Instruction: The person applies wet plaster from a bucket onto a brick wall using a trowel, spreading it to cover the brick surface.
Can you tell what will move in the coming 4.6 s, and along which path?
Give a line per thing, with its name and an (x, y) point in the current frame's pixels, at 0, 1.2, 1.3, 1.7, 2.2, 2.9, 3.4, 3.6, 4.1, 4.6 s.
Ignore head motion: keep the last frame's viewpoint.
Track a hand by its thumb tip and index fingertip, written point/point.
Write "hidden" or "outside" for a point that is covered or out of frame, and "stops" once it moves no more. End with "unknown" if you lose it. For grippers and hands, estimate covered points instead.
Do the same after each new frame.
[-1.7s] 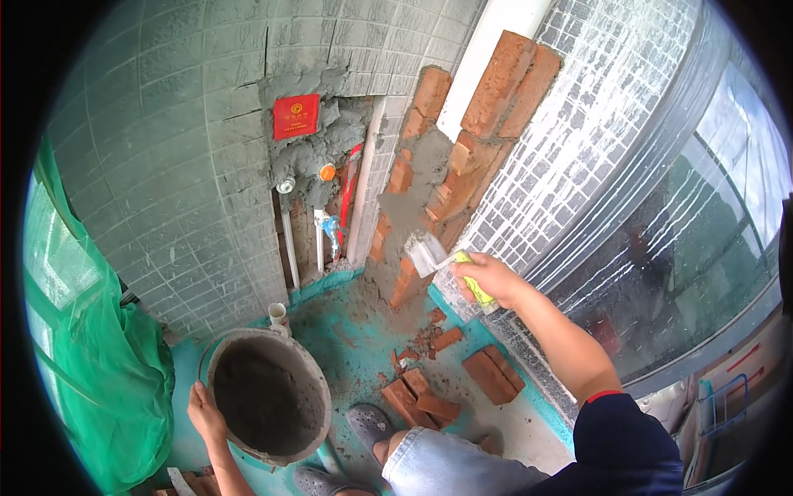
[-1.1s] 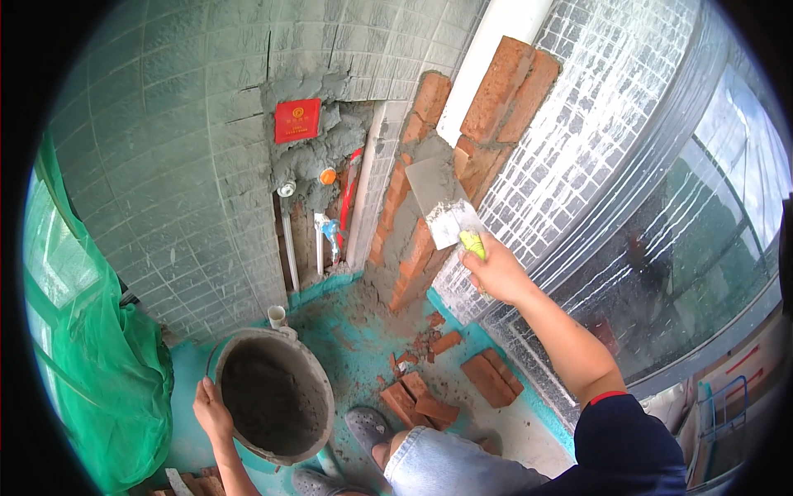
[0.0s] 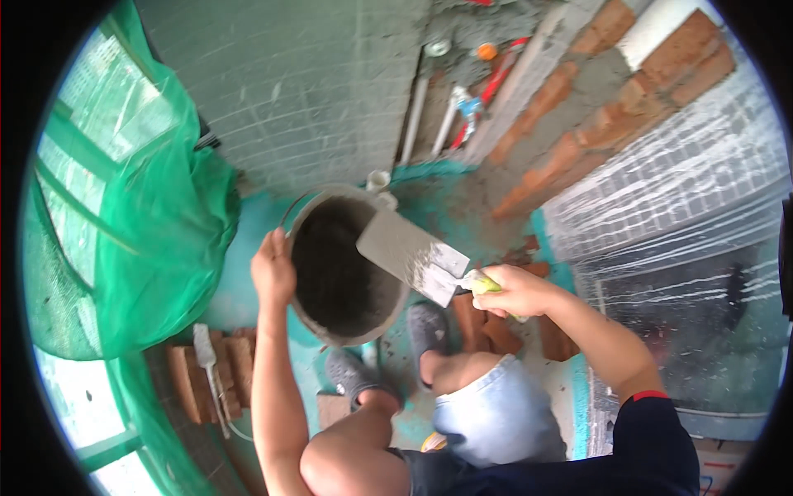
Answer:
trowel with yellow-green handle: (436, 269) (399, 282) (424, 305) (559, 145) (402, 285) (318, 278) (372, 290) (449, 301) (566, 141) (593, 141)
grey mortar bucket: (347, 265) (333, 270) (333, 270) (340, 269) (337, 270) (331, 277) (322, 275) (327, 276) (336, 275) (337, 274)
left hand: (280, 231)/(285, 242) (253, 239)/(260, 251) (254, 238)/(261, 251) (263, 240)/(268, 256) (269, 238)/(275, 249) (252, 255)/(259, 276) (244, 250)/(251, 264) (250, 247)/(256, 263) (256, 248)/(264, 260) (261, 246)/(267, 260)
right hand: (480, 299)/(482, 297) (441, 317)/(440, 303) (490, 322)/(478, 317) (611, 172)/(597, 187) (434, 312)/(436, 309) (329, 301)/(336, 295) (407, 319)/(409, 314) (523, 294)/(506, 298) (611, 157)/(597, 174) (608, 171)/(603, 181)

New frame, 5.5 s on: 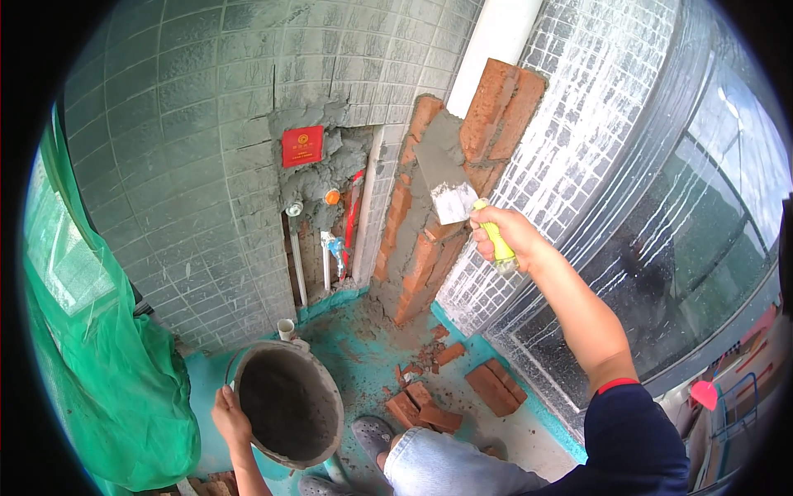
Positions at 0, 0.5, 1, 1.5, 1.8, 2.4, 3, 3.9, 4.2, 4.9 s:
trowel with yellow-green handle: (455, 202) (394, 281) (404, 260) (395, 326) (357, 381) (295, 401) (313, 412) (364, 332) (397, 342) (377, 342)
grey mortar bucket: (286, 404) (287, 404) (285, 406) (282, 403) (285, 398) (288, 396) (296, 398) (279, 413) (277, 407) (272, 412)
left hand: (224, 387)/(231, 400) (222, 386)/(229, 399) (222, 387)/(229, 400) (218, 388)/(225, 401) (225, 378)/(231, 388) (234, 383)/(239, 401) (242, 376)/(245, 393) (211, 405)/(221, 419) (210, 395)/(219, 411) (199, 408)/(209, 426)
right hand: (475, 216)/(477, 227) (461, 320)/(451, 316) (451, 255)/(447, 271) (417, 350)/(425, 358) (402, 405)/(407, 401) (320, 420)/(320, 422) (349, 426)/(348, 418) (384, 334)/(391, 337) (404, 338)/(416, 347) (380, 341)/(390, 354)

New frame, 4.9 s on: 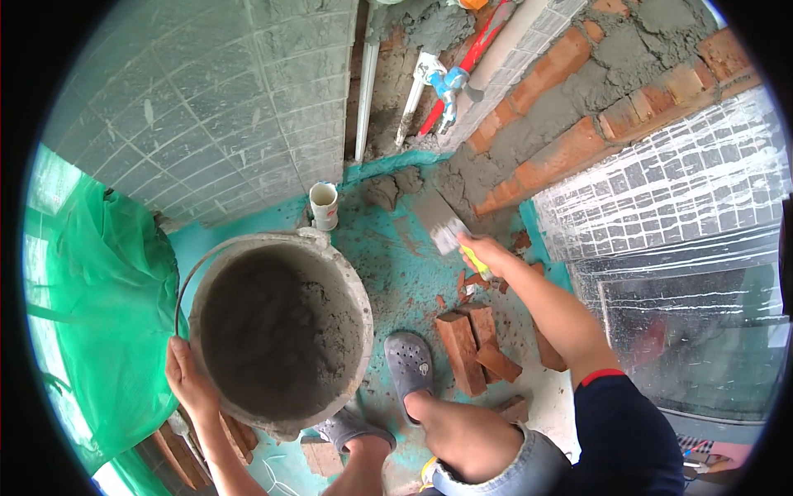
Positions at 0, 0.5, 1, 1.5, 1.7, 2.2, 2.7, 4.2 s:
trowel with yellow-green handle: (447, 233) (444, 226) (476, 227) (467, 240) (438, 206) (431, 192) (454, 271) (472, 294)
right hand: (453, 234)/(459, 253) (466, 244)/(463, 263) (502, 228)/(511, 248) (488, 235)/(492, 254) (450, 204)/(454, 221) (439, 208)/(447, 220) (491, 287)/(496, 290) (507, 318)/(512, 319)

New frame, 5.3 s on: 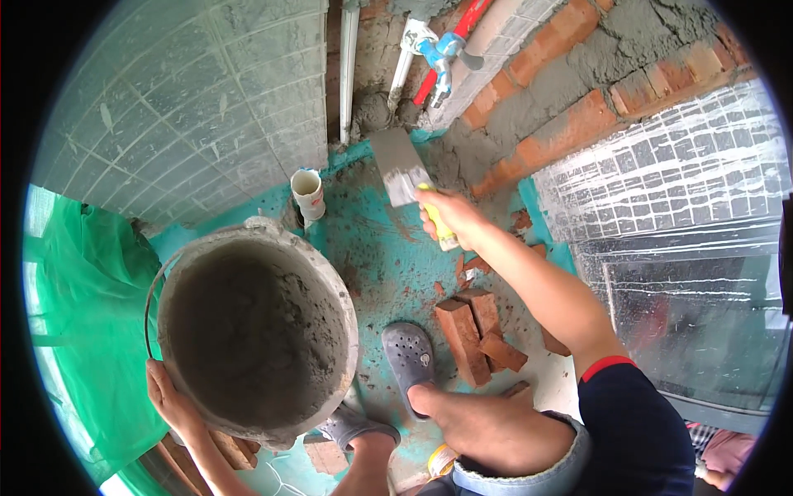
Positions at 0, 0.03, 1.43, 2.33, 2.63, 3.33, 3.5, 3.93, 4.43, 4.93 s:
trowel with yellow-green handle: (405, 182) (403, 180) (424, 174) (445, 222) (451, 197) (375, 321) (355, 331) (267, 252) (301, 323) (328, 286)
grey mortar bucket: (256, 332) (257, 333) (258, 333) (266, 329) (258, 332) (262, 335) (281, 318) (275, 333) (268, 337) (271, 367)
left hand: (149, 363)/(169, 374) (149, 363)/(168, 374) (148, 360)/(171, 376) (149, 357)/(171, 374) (144, 357)/(166, 372) (154, 356)/(169, 362) (172, 327)/(191, 338) (192, 296)/(207, 324) (177, 317)/(196, 339) (219, 358)/(229, 381)
right hand: (418, 195)/(420, 208) (417, 193)/(419, 206) (451, 219)/(459, 196) (461, 230)/(464, 246) (458, 210)/(462, 226) (449, 329)/(442, 335) (425, 317)/(429, 356) (340, 274)/(332, 263) (343, 352)/(343, 348) (360, 314)/(368, 314)

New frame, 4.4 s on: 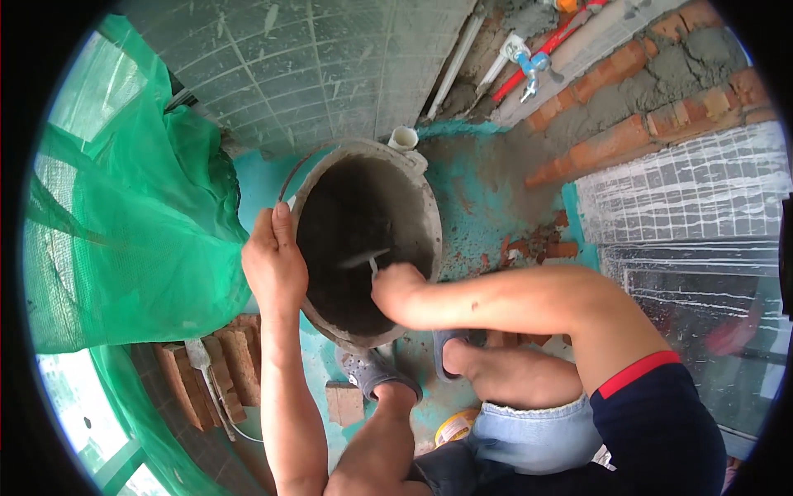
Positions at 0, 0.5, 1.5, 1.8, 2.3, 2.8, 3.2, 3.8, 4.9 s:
trowel with yellow-green handle: (365, 259) (401, 230) (414, 263) (379, 326) (375, 314) (420, 239) (368, 247) (341, 209) (358, 221)
grey mortar bucket: (364, 243) (367, 266) (369, 265) (359, 274) (371, 261) (371, 246) (373, 247) (373, 245) (376, 252)
left hand: (281, 205)/(284, 236) (313, 251)/(310, 278) (303, 253)/(303, 284) (270, 287)/(280, 317) (276, 268)/(290, 290) (279, 213)/(288, 233) (281, 207)/(285, 230) (289, 202)/(295, 225) (296, 218)/(296, 243)
right hand: (400, 292)/(399, 290) (424, 259)/(430, 261) (433, 303)/(442, 305) (378, 345)/(393, 338) (359, 322)/(376, 332) (427, 276)/(439, 279) (369, 242)/(371, 242) (397, 251)/(392, 243) (394, 260)/(396, 258)

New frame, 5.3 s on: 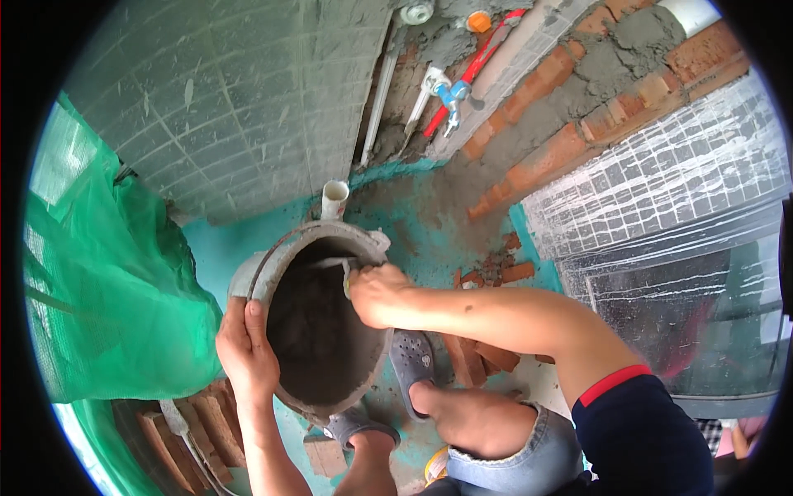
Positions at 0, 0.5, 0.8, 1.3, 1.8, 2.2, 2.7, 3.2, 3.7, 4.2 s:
trowel with yellow-green handle: (337, 265) (327, 320) (339, 346) (415, 330) (468, 320) (451, 303) (433, 293) (427, 287) (409, 273) (408, 294)
grey mortar bucket: (316, 317) (326, 313) (328, 310) (310, 319) (253, 344) (256, 345) stops
green mesh netting: (121, 291) (121, 291) (121, 291) (121, 291) (121, 291) (96, 271) (63, 265) (65, 240) (77, 248) (77, 317)
left hand: (251, 295)/(256, 303) (265, 295)/(268, 310) (266, 298)/(266, 319) (217, 322)/(230, 339) (197, 398)/(210, 404) (165, 264)/(175, 244) (91, 288)/(78, 285) (71, 197)/(64, 212) (134, 215)/(127, 212) (186, 369)/(207, 374)
right hand: (373, 301)/(369, 287) (370, 340)/(368, 337) (364, 380)/(371, 375) (462, 375)/(472, 370) (502, 369)/(508, 363) (484, 349)/(490, 342) (470, 339)/(475, 333) (459, 325)/(465, 327) (443, 313)/(443, 313) (455, 330)/(462, 330)

